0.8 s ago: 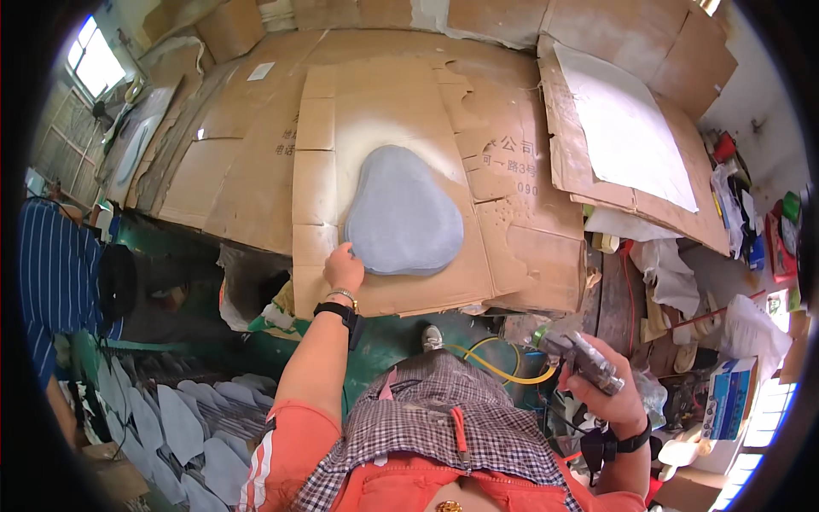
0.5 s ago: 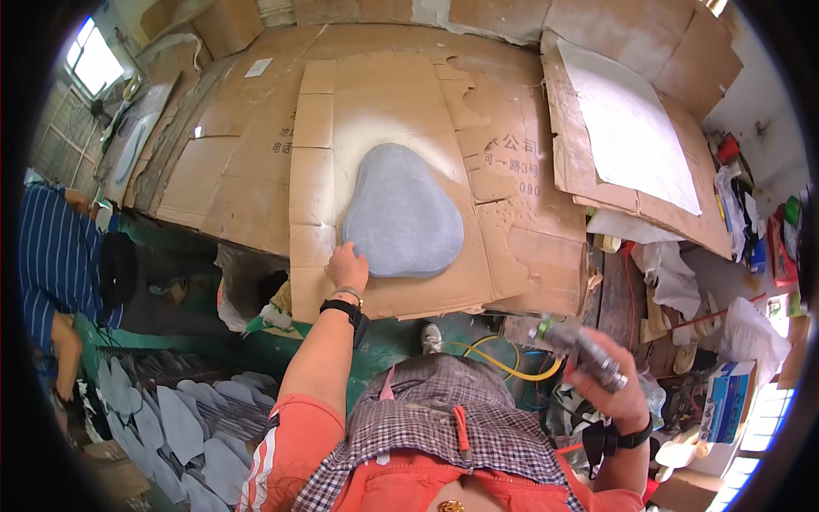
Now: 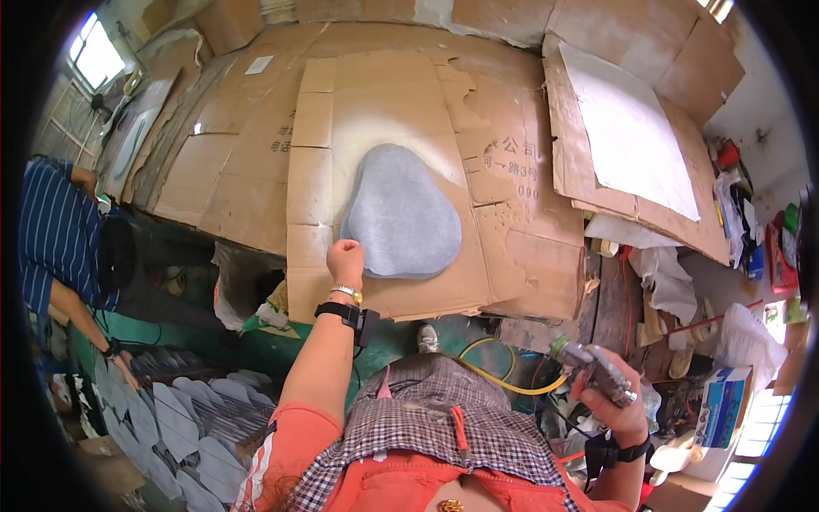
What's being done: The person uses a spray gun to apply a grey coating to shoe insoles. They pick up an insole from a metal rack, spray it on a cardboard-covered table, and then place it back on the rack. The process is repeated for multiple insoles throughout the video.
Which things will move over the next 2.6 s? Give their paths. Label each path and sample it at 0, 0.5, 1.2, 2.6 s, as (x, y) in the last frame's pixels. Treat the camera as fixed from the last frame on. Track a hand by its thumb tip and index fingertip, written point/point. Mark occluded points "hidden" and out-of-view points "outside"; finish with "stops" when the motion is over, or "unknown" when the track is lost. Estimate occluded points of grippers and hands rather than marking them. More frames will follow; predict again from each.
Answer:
grey pear-shaped fabric pad: (401, 215) (400, 216) (263, 269) hidden
metal spray gun with yellow hose: (594, 369) (588, 350) (493, 300) (557, 320)
left hand: (359, 250)/(361, 247) (364, 255)/(357, 240) (247, 303)/(228, 271) (196, 453)/(197, 445)
right hand: (582, 397)/(588, 349) (575, 377)/(578, 332) (493, 324)/(480, 299) (546, 348)/(541, 316)

